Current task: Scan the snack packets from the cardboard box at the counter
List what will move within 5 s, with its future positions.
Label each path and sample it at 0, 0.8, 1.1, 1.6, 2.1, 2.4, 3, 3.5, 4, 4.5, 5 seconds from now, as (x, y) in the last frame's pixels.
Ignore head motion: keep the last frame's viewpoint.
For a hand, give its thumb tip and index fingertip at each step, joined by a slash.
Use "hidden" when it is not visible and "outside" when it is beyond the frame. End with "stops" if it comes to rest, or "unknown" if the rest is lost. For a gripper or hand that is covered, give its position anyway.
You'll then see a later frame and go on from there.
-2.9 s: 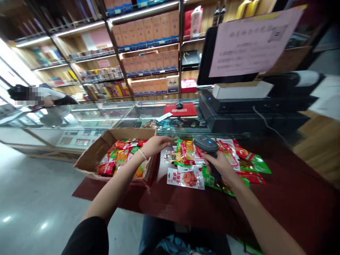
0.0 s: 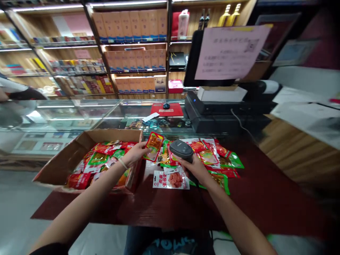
black barcode scanner: (182, 150) (232, 164) (215, 157) (167, 148) (151, 152) (152, 153) (167, 153) (203, 163) (195, 177) (197, 175) (200, 169)
red-edged orange snack packet: (154, 147) (200, 157) (196, 158) stops
red-edged orange snack packet: (124, 175) (124, 175) (124, 175) (124, 175) (124, 175) (123, 166) (123, 146) (165, 150) (173, 154) (173, 152) (176, 154)
left hand: (155, 150)/(156, 148) (197, 170)/(200, 160) (181, 158)/(187, 155) (126, 157)/(130, 155) (119, 179)/(115, 179) (119, 166)/(117, 166) (130, 152)/(128, 153) (168, 154)/(168, 160) (166, 153)/(179, 156) (167, 153)/(176, 152) (178, 164)/(175, 153)
right hand: (179, 160)/(182, 158) (225, 170)/(228, 173) (209, 163)/(212, 167) (163, 158)/(169, 162) (145, 162)/(153, 166) (147, 163)/(154, 167) (162, 163)/(168, 166) (196, 171)/(201, 177) (191, 186)/(192, 177) (193, 184)/(194, 180) (195, 177)/(201, 183)

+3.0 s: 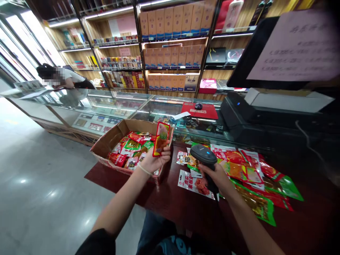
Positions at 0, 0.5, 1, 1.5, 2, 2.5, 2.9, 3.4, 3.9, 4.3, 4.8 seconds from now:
black barcode scanner: (204, 156) (249, 177) (232, 190) (235, 188) (242, 184) (209, 158) (176, 149) (181, 149) (207, 154) (238, 168) (247, 192)
red-edged orange snack packet: (161, 139) (202, 152) (208, 158) (207, 156) (208, 159) (206, 157) (205, 156) (205, 156) (205, 156) (205, 156) hidden
red snack packet: (117, 159) (117, 159) (117, 159) (117, 159) (117, 159) (117, 159) (117, 159) (122, 158) (149, 137) (188, 157) (204, 158)
left hand: (167, 146)/(165, 147) (203, 157)/(203, 164) (198, 155)/(212, 162) (200, 155)/(209, 157) (210, 170)/(206, 157) (169, 153)/(173, 146) (122, 150)/(125, 147) (123, 155)/(121, 154) (145, 130)/(147, 130) (187, 140)/(193, 140) (201, 142)/(206, 146)
right hand: (198, 164)/(203, 170) (239, 184)/(243, 193) (228, 198)/(227, 189) (230, 197)/(230, 192) (234, 190)/(240, 199) (202, 167)/(207, 174) (170, 158)/(178, 164) (176, 157)/(183, 166) (201, 163)/(206, 171) (231, 178)/(235, 183) (243, 201)/(245, 205)

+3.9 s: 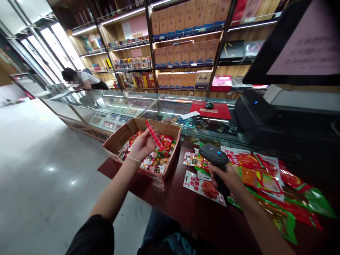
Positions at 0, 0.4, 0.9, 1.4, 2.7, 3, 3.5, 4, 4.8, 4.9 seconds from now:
black barcode scanner: (215, 156) (250, 173) (260, 200) (272, 198) (200, 159) (204, 159) (220, 149) (239, 149) (229, 156) (237, 152)
red snack packet: (155, 136) (194, 158) (212, 160) (225, 159) hidden hidden hidden hidden hidden hidden
small white snack packet: hidden hidden hidden hidden (152, 155) (152, 152) (164, 139) (188, 145) (193, 150) (197, 151)
left hand: (151, 128)/(153, 129) (193, 140)/(200, 141) (209, 143)/(214, 147) (222, 145)/(222, 141) (148, 160)/(155, 153) (152, 152)/(152, 151) (165, 141)/(163, 137) (193, 134)/(200, 135) (199, 137)/(202, 131) (201, 136)/(206, 135)
right hand: (207, 164)/(213, 173) (241, 183)/(245, 189) (254, 210)/(257, 215) (263, 205)/(265, 212) (193, 169)/(200, 174) (197, 169)/(204, 175) (215, 159)/(218, 164) (233, 157)/(233, 160) (229, 167)/(226, 164) (236, 164)/(235, 163)

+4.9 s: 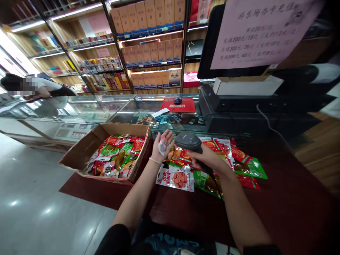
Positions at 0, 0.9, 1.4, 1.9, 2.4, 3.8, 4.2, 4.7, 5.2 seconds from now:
black barcode scanner: (189, 142) (178, 140) (168, 144) (168, 145) (162, 149) (274, 189) (248, 170) (164, 139) (133, 137)
red snack packet: (137, 145) (137, 145) (137, 146) (136, 130) (144, 132) (211, 151) (190, 152) hidden hidden
left hand: (163, 133)/(170, 130) (137, 142)/(138, 137) (138, 153)/(141, 150) (124, 131)/(126, 132) (133, 136)/(132, 136) (203, 157)/(205, 157) (182, 152)/(192, 148) (117, 137)/(121, 133) (113, 147)/(119, 140)
right hand: (186, 153)/(189, 152) (172, 150)/(180, 154) (163, 154)/(171, 158) (163, 154)/(169, 154) (158, 160)/(162, 155) (261, 193)/(267, 201) (236, 175)/(242, 185) (158, 149)/(166, 151) (130, 145)/(135, 143)

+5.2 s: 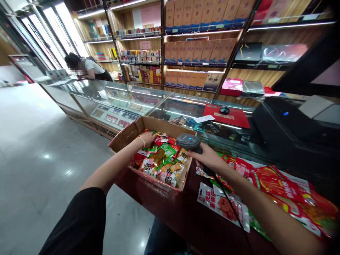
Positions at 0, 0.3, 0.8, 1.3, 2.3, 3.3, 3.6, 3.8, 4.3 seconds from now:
black barcode scanner: (190, 143) (194, 144) (213, 156) (260, 182) outside (210, 159) (204, 158) (207, 160) (215, 162)
red snack packet: (158, 137) (161, 137) (175, 131) (205, 141) (290, 194) hidden hidden hidden hidden
green-edged snack packet: (163, 154) (163, 154) (163, 154) (163, 154) (163, 154) (163, 154) (165, 156) (165, 151) (169, 139)
left hand: (151, 143)/(157, 137) (155, 139)/(155, 138) (179, 137)/(178, 133) (211, 150)/(208, 145) (282, 199)/(285, 191) (165, 145)/(162, 145) (162, 159)/(161, 150) (163, 150)/(160, 147) (168, 136)/(165, 133)
right hand: (187, 152)/(189, 150) (190, 153)/(192, 150) (209, 166)/(209, 157) (253, 195)/(251, 182) outside (205, 169)/(213, 175) (200, 169)/(206, 172) (203, 170)/(209, 172) (210, 174)/(217, 178)

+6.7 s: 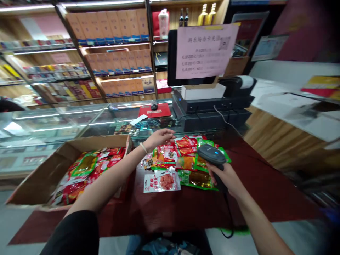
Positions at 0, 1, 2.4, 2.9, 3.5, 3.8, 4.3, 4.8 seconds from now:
black barcode scanner: (212, 156) (123, 152) (146, 153) (161, 153) (174, 154) (200, 157) (230, 160) (208, 152)
red snack packet: hidden (111, 160) (114, 144) (133, 149) (146, 149) (168, 141) (193, 143) (184, 143)
left hand: (173, 135)/(174, 134) (105, 158)/(108, 153) (113, 140)/(116, 140) (132, 153)/(139, 143) (145, 150)/(150, 144) (163, 144)/(167, 140) (190, 149)/(195, 146) (173, 145)/(175, 142)
right hand: (205, 164)/(209, 170) (118, 162)/(127, 161) (141, 164)/(148, 165) (155, 163)/(160, 161) (169, 166)/(174, 166) (194, 164)/(198, 167) (223, 166)/(223, 169) (202, 159)/(206, 165)

